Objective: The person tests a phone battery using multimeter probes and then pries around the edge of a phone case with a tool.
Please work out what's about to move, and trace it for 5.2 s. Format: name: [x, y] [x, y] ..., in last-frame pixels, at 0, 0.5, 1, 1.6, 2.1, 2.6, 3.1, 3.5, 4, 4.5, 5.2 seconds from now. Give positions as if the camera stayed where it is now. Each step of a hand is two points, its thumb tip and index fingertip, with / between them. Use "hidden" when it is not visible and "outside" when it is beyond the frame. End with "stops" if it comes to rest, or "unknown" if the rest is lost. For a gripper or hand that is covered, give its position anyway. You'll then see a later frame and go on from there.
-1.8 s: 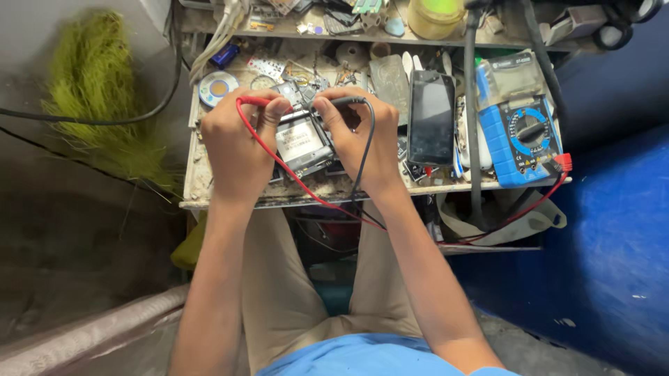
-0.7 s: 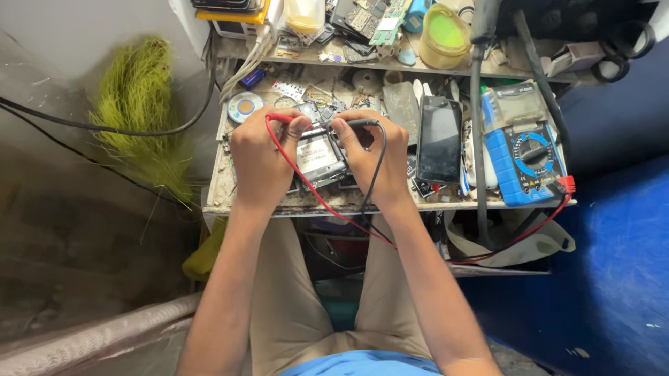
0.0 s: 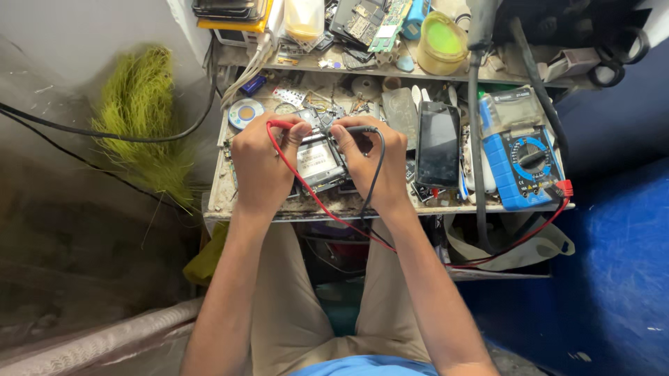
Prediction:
red multimeter probe: [289, 125] [290, 125] [289, 127] [272, 98] [282, 135] [345, 180] [359, 188] [400, 201] [493, 138] [483, 138] [485, 137]
black multimeter probe: [352, 129] [351, 130] [352, 131] [368, 126] [378, 114] [404, 181] [403, 182] [425, 201] [493, 129] [486, 131] [492, 131]
left hand: [308, 122]/[299, 126] [308, 120]/[299, 124] [309, 123]/[301, 126] [280, 137]/[278, 75] [281, 137]/[271, 114] [348, 186]/[349, 170] [361, 195]/[359, 179] [413, 205]/[418, 206] [504, 156]/[493, 116] [499, 165]/[493, 121] [500, 161]/[493, 119]
right hand: [335, 127]/[338, 125] [335, 127]/[336, 126] [337, 129]/[338, 127] [354, 123]/[356, 106] [382, 121]/[369, 89] [404, 184]/[404, 165] [408, 197]/[410, 174] [443, 213]/[451, 195] [528, 171]/[533, 157] [517, 169]/[527, 160] [518, 154]/[533, 162]

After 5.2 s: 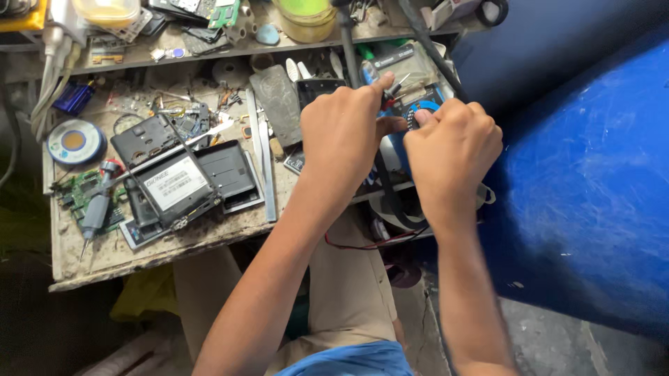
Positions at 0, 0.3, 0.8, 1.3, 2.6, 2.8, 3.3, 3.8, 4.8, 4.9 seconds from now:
red multimeter probe: [383, 101] [384, 96] [382, 100] [378, 102] [374, 99] [376, 98] [424, 140] [425, 134] stops
black multimeter probe: [389, 93] [389, 90] [383, 88] [377, 92] [373, 88] [374, 87] [422, 129] [420, 123] stops
left hand: [405, 126]/[387, 77] [403, 122]/[388, 77] [409, 128]/[366, 57] [406, 128]/[365, 57] [402, 125]/[358, 56] [398, 125]/[360, 58] [434, 164]/[419, 112] [441, 158]/[422, 104] [437, 164]/[419, 106] [438, 163]/[420, 100]
right hand: [423, 113]/[439, 119] [423, 123]/[433, 117] [427, 119]/[434, 115] [510, 114]/[503, 105] [469, 139]/[476, 128] [459, 148]/[467, 130] [461, 144]/[463, 147] [456, 139]/[465, 144] [459, 137]/[467, 136] [458, 138]/[465, 133]

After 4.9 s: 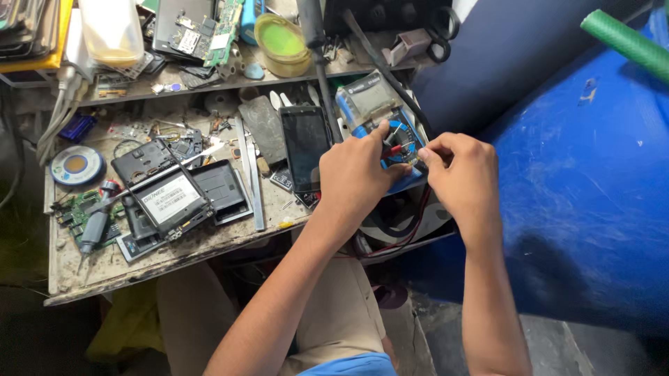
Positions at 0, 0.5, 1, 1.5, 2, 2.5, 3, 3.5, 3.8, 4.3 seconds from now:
red multimeter probe: [390, 150] [375, 139] [373, 137] [372, 138] [372, 141] [371, 141] [369, 142] [371, 144] stops
black multimeter probe: [386, 142] hidden hidden hidden hidden hidden [362, 138] [364, 141] [363, 140] hidden
left hand: [408, 173]/[387, 121] [393, 174]/[359, 103] [393, 172]/[363, 102] [389, 174]/[362, 108] [391, 174]/[359, 104] [393, 175]/[358, 105] [396, 176]/[333, 105] [396, 178]/[337, 115] stops
right hand: [422, 150]/[428, 146] [394, 145]/[397, 129] [402, 146]/[394, 130] [415, 139]/[394, 136] [417, 143]/[392, 140] [420, 137]/[391, 139] [410, 143]/[393, 134] [420, 140]/[393, 140] [408, 148]/[393, 141] [405, 146]/[394, 139]

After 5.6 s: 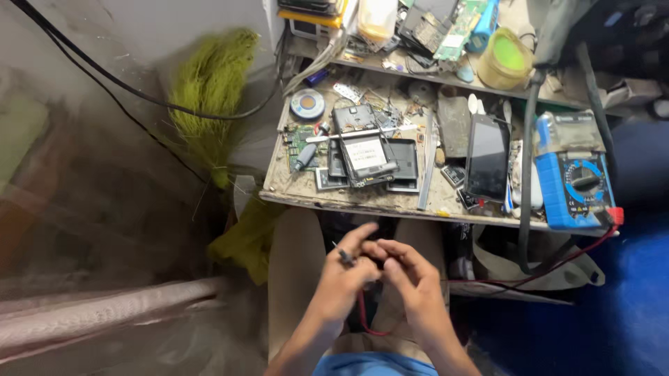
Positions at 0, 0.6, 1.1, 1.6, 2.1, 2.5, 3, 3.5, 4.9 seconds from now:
red multimeter probe: [362, 274] [432, 252] [512, 229] [489, 197] [430, 171] [439, 173] [422, 186] stops
black multimeter probe: [346, 258] [372, 290] [318, 261] [323, 237] [307, 201] [340, 208] [348, 207] stops
left hand: [375, 266]/[377, 226] [384, 276]/[371, 217] [336, 263]/[299, 229] [308, 260]/[324, 232] [315, 215]/[309, 190] [361, 196]/[349, 182] [366, 201]/[360, 196] stops
right hand: [385, 261]/[374, 246] [376, 265]/[355, 271] [510, 225]/[521, 209] [499, 237]/[490, 193] [435, 169]/[443, 166] [451, 177]/[448, 166] [438, 186]/[429, 181] [432, 184]/[423, 179] [431, 184]/[422, 178]

